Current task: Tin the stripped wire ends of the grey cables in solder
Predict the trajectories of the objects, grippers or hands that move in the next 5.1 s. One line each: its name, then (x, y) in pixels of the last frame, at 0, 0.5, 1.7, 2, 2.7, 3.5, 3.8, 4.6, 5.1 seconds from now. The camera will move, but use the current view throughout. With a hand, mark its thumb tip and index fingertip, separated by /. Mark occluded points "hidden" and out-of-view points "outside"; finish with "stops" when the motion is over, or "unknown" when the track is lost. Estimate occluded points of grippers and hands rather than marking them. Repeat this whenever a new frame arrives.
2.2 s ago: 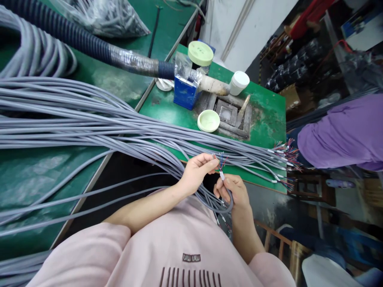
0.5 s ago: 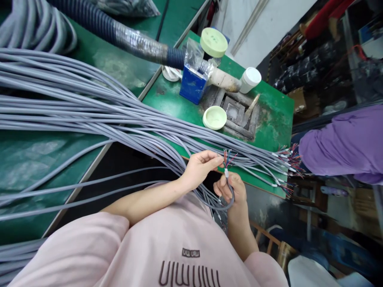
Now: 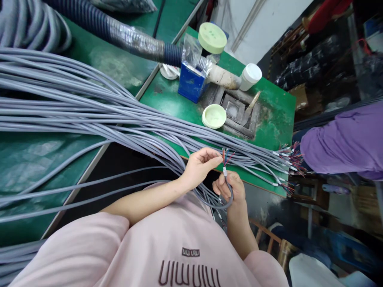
grey cable with stripped wire ends: (230, 191) (229, 191) (234, 176) (236, 187) (243, 174) (240, 152) (247, 145) (249, 141) (251, 142)
left hand: (226, 158)/(220, 159) (225, 159)/(220, 157) (231, 162)/(223, 162) (230, 161)/(223, 163) (216, 148)/(215, 138) (194, 135)/(196, 124) (193, 136)/(197, 124) (193, 134)/(197, 127) (193, 134)/(197, 131)
right hand: (228, 173)/(220, 184) (226, 174)/(219, 184) (221, 179)/(223, 155) (229, 158)/(225, 162) (232, 137)/(234, 142) (213, 115)/(214, 118) (230, 106)/(235, 111) (240, 109)/(243, 114) (242, 107)/(244, 106)

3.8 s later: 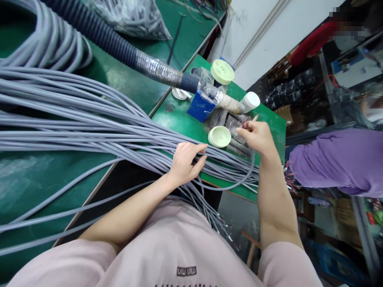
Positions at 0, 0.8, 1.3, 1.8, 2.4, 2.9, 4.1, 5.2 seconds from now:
grey cable with stripped wire ends: (251, 166) (249, 159) (254, 163) (228, 202) (221, 206) (225, 206) (230, 205) (242, 214)
left hand: (204, 157)/(209, 147) (204, 155)/(209, 149) (204, 155)/(208, 152) (204, 163)/(204, 160) (224, 177)/(216, 177) (220, 171)/(211, 174) (216, 173)/(214, 175) (224, 175)/(221, 176)
right hand: (236, 129)/(240, 134) (241, 130)/(244, 134) (247, 132)/(247, 129) (224, 178)/(226, 156) (216, 186)/(222, 161) (218, 185)/(215, 168) (216, 188)/(215, 181) (228, 177)/(228, 180)

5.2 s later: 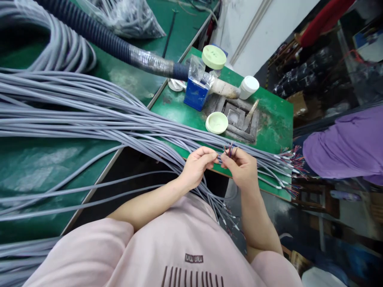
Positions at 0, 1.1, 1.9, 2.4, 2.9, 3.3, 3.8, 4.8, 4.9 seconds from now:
grey cable with stripped wire ends: (236, 190) (245, 157) (250, 144) (252, 143) (237, 174) (224, 171) (224, 180) (223, 206) hidden
left hand: (218, 154)/(215, 156) (201, 146)/(205, 143) (201, 145)/(204, 143) (201, 145)/(204, 144) (228, 155)/(226, 152) (220, 152)/(222, 164) (228, 163)/(231, 177) (224, 162)/(225, 157) (226, 161)/(226, 158)
right hand: (221, 156)/(223, 160) (220, 121)/(222, 124) (239, 116)/(243, 119) (239, 115)/(247, 119) (214, 135)/(217, 142) (217, 170)/(219, 180) (221, 183)/(222, 194) (228, 213)/(225, 215) (221, 209)/(217, 208)

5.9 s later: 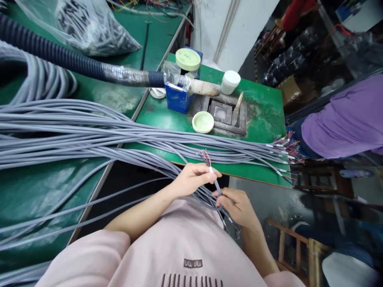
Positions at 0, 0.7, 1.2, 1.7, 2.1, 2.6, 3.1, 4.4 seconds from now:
grey cable with stripped wire ends: (218, 188) (218, 188) (218, 195) (213, 181) (214, 181) (225, 193) (223, 182) (227, 151)
left hand: (219, 176)/(221, 177) (213, 167)/(209, 169) (211, 168)/(209, 169) (213, 163)/(209, 163) (214, 164)/(207, 165) (220, 176)/(221, 176) (218, 160)/(212, 163) (194, 149)/(195, 150)
right hand: (219, 195)/(215, 203) (216, 188)/(212, 195) (215, 185)/(210, 191) (212, 184)/(209, 190) (212, 183)/(208, 190) (220, 171)/(221, 186) (219, 158)/(215, 162) (206, 115)/(210, 124)

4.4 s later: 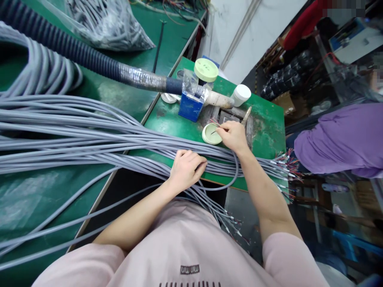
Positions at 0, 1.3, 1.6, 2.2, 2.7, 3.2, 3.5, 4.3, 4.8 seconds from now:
grey cable with stripped wire ends: (237, 166) (242, 158) (242, 159) (250, 165) (237, 199) (236, 199) (232, 214) (225, 221) (227, 215)
left hand: (206, 162)/(205, 163) (206, 163)/(207, 163) (206, 163)/(207, 163) (208, 163)/(207, 164) (233, 171)/(230, 169) (234, 179)/(233, 167) (238, 200)/(239, 201) (233, 203)/(230, 206) (231, 201)/(229, 200)
right hand: (219, 128)/(222, 137) (237, 122)/(235, 126) (236, 123)/(234, 127) (249, 134)/(248, 145) (233, 169)/(232, 179) (236, 181)/(237, 166) (243, 190)/(235, 186) (269, 176)/(264, 182) (239, 183)/(235, 191)

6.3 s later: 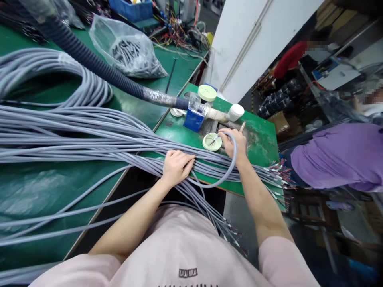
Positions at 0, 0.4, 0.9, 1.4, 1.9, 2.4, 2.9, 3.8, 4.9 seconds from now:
grey cable with stripped wire ends: (235, 151) (234, 150) (246, 150) (251, 142) (245, 141) (257, 181) (242, 210) (253, 215) (224, 210)
left hand: (193, 160)/(196, 158) (193, 160)/(195, 158) (192, 160)/(195, 158) (192, 160)/(194, 157) (191, 160)/(195, 157) (200, 162)/(202, 160) (241, 192)/(241, 198) (252, 196)/(253, 199) (223, 189)/(220, 195)
right hand: (220, 132)/(217, 133) (220, 132)/(217, 134) (230, 130)/(228, 129) (243, 126)/(239, 127) (238, 126)/(235, 128) (242, 162)/(239, 155) (237, 212)/(230, 207) (252, 212)/(251, 211) (218, 209)/(215, 214)

